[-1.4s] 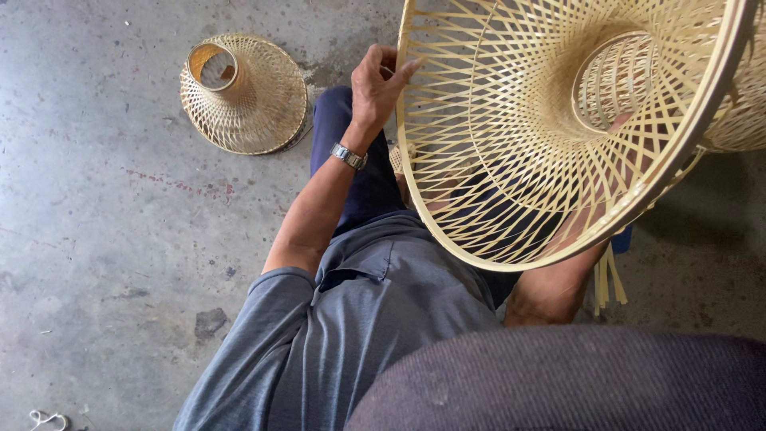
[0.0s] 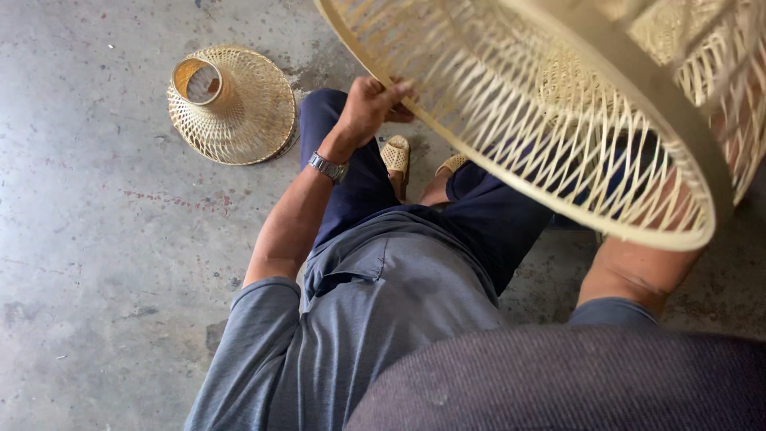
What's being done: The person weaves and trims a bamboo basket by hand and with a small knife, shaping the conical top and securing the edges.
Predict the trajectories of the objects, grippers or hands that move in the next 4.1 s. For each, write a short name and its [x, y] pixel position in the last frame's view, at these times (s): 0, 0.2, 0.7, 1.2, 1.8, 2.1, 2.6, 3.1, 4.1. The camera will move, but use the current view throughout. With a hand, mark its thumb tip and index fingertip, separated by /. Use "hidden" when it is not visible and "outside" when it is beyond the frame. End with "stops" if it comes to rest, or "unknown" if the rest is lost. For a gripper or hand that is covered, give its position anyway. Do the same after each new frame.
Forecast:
large conical woven bamboo basket: [557, 84] [526, 70] [432, 24] [402, 30] [396, 34] [381, 37] [384, 37] [364, 34] [471, 81]
small knife with wooden handle: hidden hidden [479, 168] [491, 128] [493, 134] [485, 131] [492, 142] [516, 153] [621, 25]
left hand: [403, 86]/[411, 87] [383, 65]/[390, 62] [375, 49]/[387, 43] [379, 56]/[393, 52] [379, 60]/[392, 51] [377, 59]/[392, 55] [381, 66]/[392, 56] [365, 64]/[375, 56] [387, 127]/[396, 135]
right hand: [678, 110]/[624, 111] [654, 104]/[603, 112] [464, 137]/[464, 125] [439, 96]/[453, 43] [441, 85]/[443, 50] [449, 88]/[452, 53] [429, 96]/[429, 60] [537, 82]/[547, 61] [610, 7]/[598, 27]

